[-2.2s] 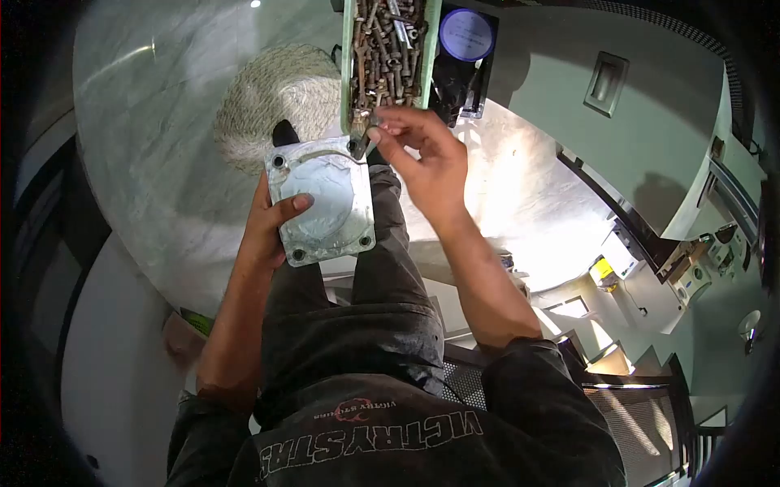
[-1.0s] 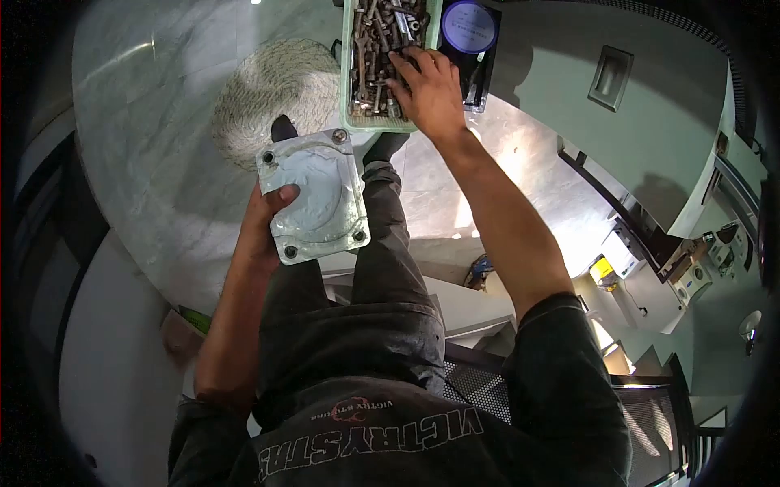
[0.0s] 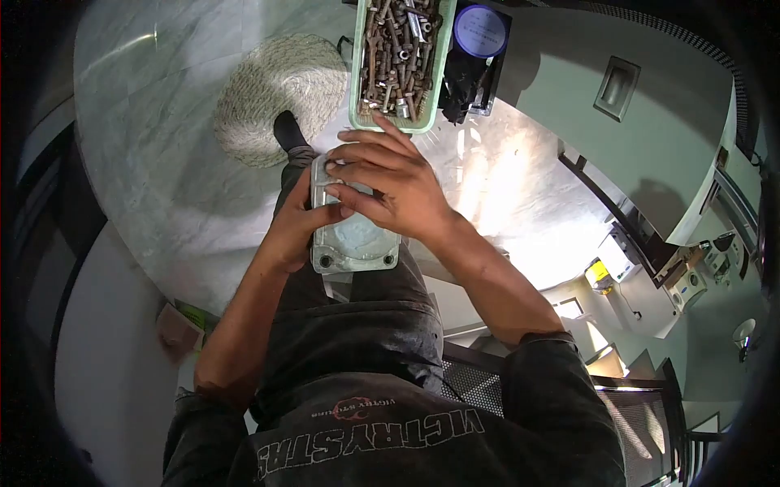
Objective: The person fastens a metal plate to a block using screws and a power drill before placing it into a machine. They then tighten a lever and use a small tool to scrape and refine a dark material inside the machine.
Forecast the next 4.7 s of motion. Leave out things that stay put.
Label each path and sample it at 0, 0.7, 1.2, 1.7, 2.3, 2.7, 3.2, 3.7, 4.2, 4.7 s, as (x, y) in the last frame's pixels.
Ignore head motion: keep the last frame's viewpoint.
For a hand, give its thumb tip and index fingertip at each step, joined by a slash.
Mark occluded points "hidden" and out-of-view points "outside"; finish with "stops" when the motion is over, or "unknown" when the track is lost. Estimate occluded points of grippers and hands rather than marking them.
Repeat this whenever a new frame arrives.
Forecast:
rectangular silver metal mold block with plate: (356, 222) (343, 204) (317, 171) (331, 188) (325, 171) (332, 161) (339, 171) (326, 181) (335, 194) (326, 228)
steel bolt: (387, 157) (379, 152) (337, 111) (353, 131) (341, 109) (349, 107) (354, 119) (363, 140) hidden hidden
steel bolt: (331, 167) (308, 159) (270, 140) (287, 157) (275, 138) (287, 131) (297, 143) (309, 155) (362, 204) (317, 216)
steel bolt: hidden hidden (374, 191) (383, 217) (375, 199) (381, 197) (389, 195) (360, 216) hidden hidden
steel bolt: hidden hidden hidden hidden hidden (333, 210) (335, 224) (317, 238) hidden hidden
left hand: (350, 204)/(339, 160) (335, 195)/(319, 154) (298, 163)/(291, 134) (313, 176)/(306, 148) (300, 161)/(303, 137) (314, 149)/(314, 129) (321, 159)/(315, 138) (331, 185)/(290, 147) (341, 223)/(314, 153) (327, 251)/(306, 174)
right hand: (341, 183)/(342, 168) (383, 48)/(400, 39) (394, 199)/(400, 196) (379, 221)/(387, 209) (427, 63)/(432, 43) (346, 212)/(356, 198) (342, 234)/(338, 229) (405, 80)/(415, 75) (349, 156)/(352, 144) (325, 204)/(335, 191)

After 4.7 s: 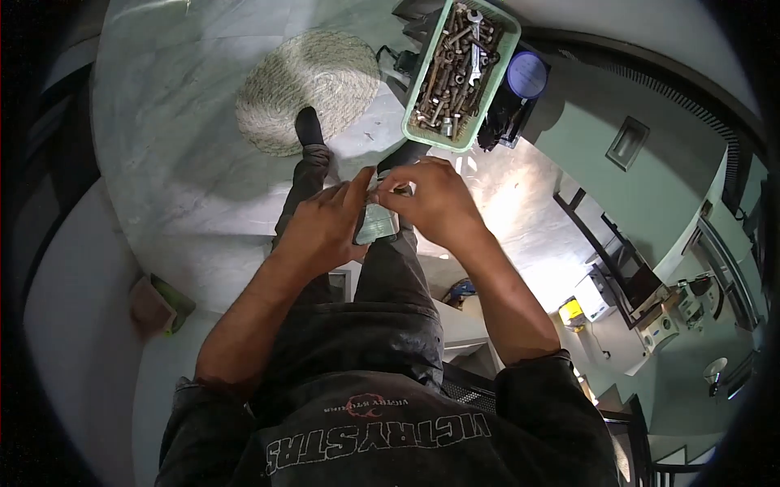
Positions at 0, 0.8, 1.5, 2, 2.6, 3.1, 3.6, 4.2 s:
rectangular silver metal mold block with plate: (375, 219) (282, 190) (263, 182) (262, 179) (197, 186) (158, 262) (98, 325) (210, 417)
teal cordless power drill: (406, 62) (406, 62) (406, 62) (406, 62) (404, 58) (187, 12) hidden (548, 445)
steel bolt: hidden hidden hidden hidden hidden hidden (83, 291) (307, 431)
steel bolt: (372, 206) (298, 212) (277, 202) (279, 200) hidden hidden (71, 308) (137, 392)
small metal nut: (374, 196) (281, 167) (257, 158) (244, 156) hidden hidden hidden hidden
left hand: (367, 243)/(370, 164) (277, 212)/(271, 147) (259, 205)/(252, 144) (257, 206)/(249, 145) (202, 212)/(177, 181) (168, 275)/(128, 225) (98, 344)/(48, 279) (201, 437)/(74, 326)
right hand: (383, 197)/(392, 187) (282, 166)/(294, 160) (261, 154)/(269, 146) (253, 157)/(267, 159) (423, 42)/(420, 64) outside unknown

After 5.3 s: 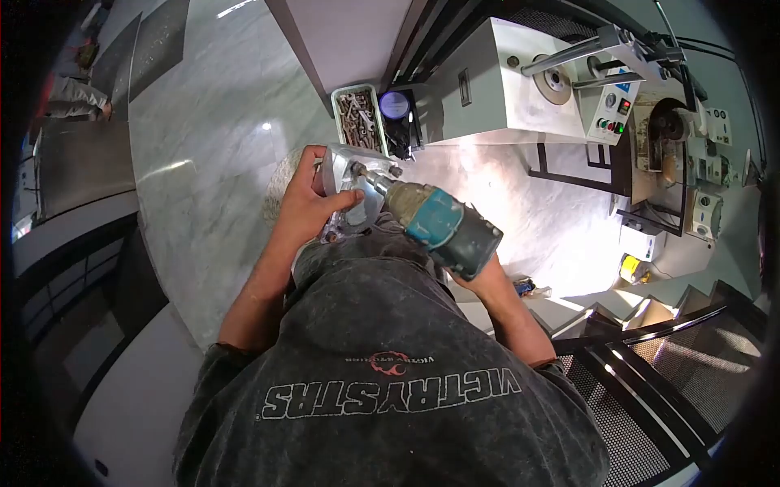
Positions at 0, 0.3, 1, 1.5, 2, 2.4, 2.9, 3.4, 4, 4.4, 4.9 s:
rectangular silver metal mold block with plate: (356, 189) (362, 188) (400, 188) (348, 205) (356, 195) (376, 204) (336, 175) (311, 179) (325, 184) (328, 185) (344, 196)
teal cordless power drill: (441, 226) (439, 232) (509, 229) (586, 103) (584, 100) (577, 101) stops
steel bolt: (396, 170) (405, 176) (378, 168) (361, 164) (376, 160) (421, 209) (362, 185) hidden hidden hidden hidden
steel bolt: (358, 169) (365, 172) (393, 161) (313, 179) (325, 168) (390, 180) (360, 156) hidden hidden hidden hidden
steel bolt: (331, 236) (335, 234) (369, 229) (341, 252) (343, 238) (337, 217) (311, 168) (321, 187) (334, 197) (338, 197) (351, 209)
small metal nut: hidden hidden hidden hidden hidden hidden hidden hidden hidden (327, 168) (343, 182)
left hand: (358, 190)/(336, 157) (366, 195)/(348, 156) (398, 183)/(380, 147) (330, 194)/(314, 182) (340, 184)/(320, 167) (376, 187)/(377, 169) (333, 176)/(315, 163) (314, 196)/(298, 167) (326, 203)/(316, 170) (329, 201)/(321, 165) (337, 213)/(338, 176)
right hand: (435, 248)/(430, 223) (427, 249)/(427, 218) (495, 239)/(493, 210) (564, 91)/(560, 85) (562, 99)/(569, 92) (393, 197)/(383, 171) (367, 159)/(359, 160) (367, 112)/(365, 110) (356, 119)/(354, 111) (334, 167)/(330, 164) (346, 181)/(350, 181)

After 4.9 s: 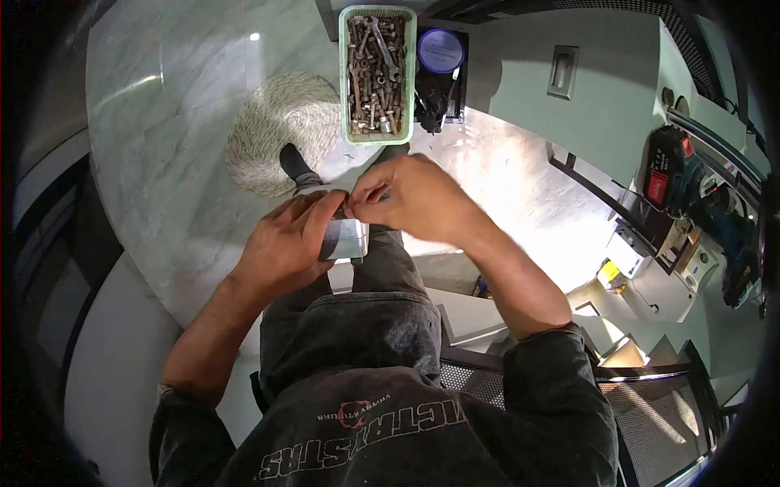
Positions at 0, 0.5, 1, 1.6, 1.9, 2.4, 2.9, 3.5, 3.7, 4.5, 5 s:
rectangular silver metal mold block with plate: (345, 231) (413, 297) (509, 385) (576, 439) (572, 437) (575, 430) (578, 424) (587, 414) (582, 405) (487, 363) (538, 408)
teal cordless power drill: (709, 213) (709, 213) (709, 213) (709, 213) (709, 213) (709, 213) (709, 213) (709, 213) (709, 213) (647, 371) (561, 377)
steel bolt: (357, 261) (410, 321) (493, 405) (562, 449) (557, 450) (560, 445) (562, 441) (570, 432) (565, 419) (446, 335) (565, 388)
small metal nut: (346, 207) (428, 277) (517, 351) (622, 434) (610, 439) (616, 433) (617, 430) (615, 387) hidden hidden hidden
left hand: (329, 254)/(339, 193) (386, 314)/(423, 258) (484, 411)/(522, 362) (538, 446)/(617, 434) (532, 446)/(607, 435) (536, 443)/(608, 425) (539, 440)/(613, 411) (546, 430)/(616, 411) (545, 428)/(615, 391) (452, 397)/(468, 302) (542, 414)/(572, 367)
right hand: (355, 210)/(360, 203) (451, 281)/(441, 260) (688, 233)/(694, 232) (625, 429)/(631, 415) (617, 437)/(617, 426) (623, 431)/(624, 418) (626, 427)/(624, 415) (649, 395)/(640, 385) (692, 259)/(696, 246) (625, 388)/(651, 359) (539, 390)/(566, 375)

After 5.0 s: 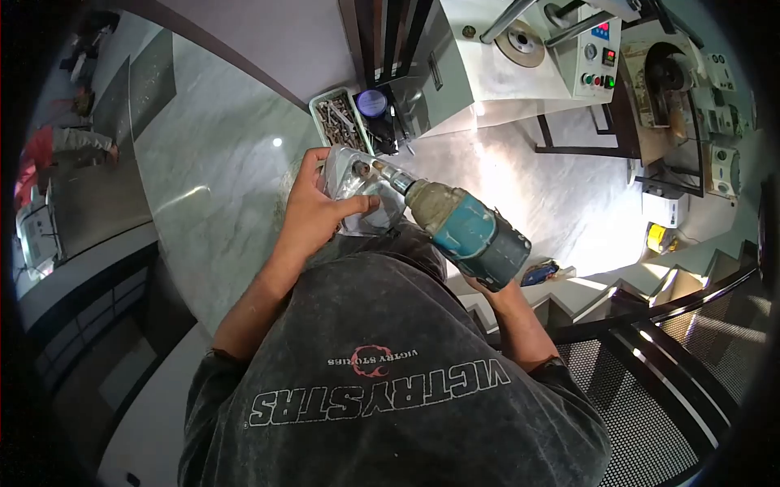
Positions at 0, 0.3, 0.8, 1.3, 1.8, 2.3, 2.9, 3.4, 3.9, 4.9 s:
rectangular silver metal mold block with plate: (361, 191) (366, 188) (377, 182) (378, 180) (319, 204) (303, 237) (280, 234) (248, 234) (228, 235) (301, 202)
teal cordless power drill: (462, 229) (457, 229) (461, 231) (461, 215) (556, 76) (541, 45) (537, 54) stops
steel bolt: (361, 170) (371, 170) (384, 171) (390, 163) (312, 189) (295, 229) (272, 225) (244, 224) (223, 227) (319, 183)
left hand: (371, 198)/(347, 155) (372, 197)/(349, 152) (383, 201)/(359, 152) (396, 192)/(366, 146) (326, 212)/(292, 186) (313, 244)/(278, 230) (286, 239)/(259, 223) (254, 240)/(231, 221) (233, 243)/(210, 223) (291, 199)/(276, 186)
right hand: (442, 241)/(443, 213) (442, 250)/(446, 221) (449, 251)/(451, 213) (457, 240)/(450, 214) (521, 72)/(523, 63) (514, 42)/(513, 36) (445, 314)/(444, 304) (405, 319)/(411, 306) (394, 319)/(393, 315) (325, 189)/(329, 178)

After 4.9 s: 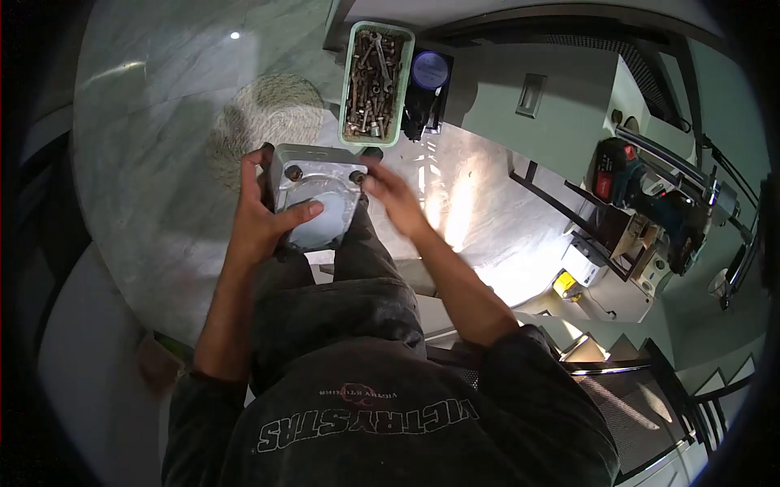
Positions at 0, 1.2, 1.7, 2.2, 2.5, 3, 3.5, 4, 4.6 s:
rectangular silver metal mold block with plate: (316, 196) (324, 172) (357, 190) (435, 273) (478, 295) (561, 265) (571, 269) (556, 261) (557, 274)
teal cordless power drill: (656, 201) (656, 201) (656, 201) (656, 201) (656, 201) (662, 209) (576, 302) (580, 312) (573, 305)
steel bolt: (294, 173) (339, 192) (370, 210) (426, 218) (474, 225) (575, 243) (590, 238) (573, 241) (577, 250)
small metal nut: hidden (342, 128) (361, 163) (457, 247) hidden hidden hidden hidden hidden
left hand: (319, 205)/(281, 152) (319, 197)/(311, 143) (350, 209)/(353, 156) (424, 291)/(440, 228) (468, 317)/(491, 264) (561, 281)/(582, 200) (583, 273)/(586, 205) (553, 270)/(574, 211) (557, 281)/(577, 225)
right hand: (355, 184)/(358, 161) (349, 130)/(343, 121) (369, 163)/(371, 162) (468, 255)/(467, 248) (511, 304)/(501, 272) (661, 204)/(650, 203) (546, 312)/(562, 291) (554, 326)/(571, 311) (548, 320)/(560, 304)

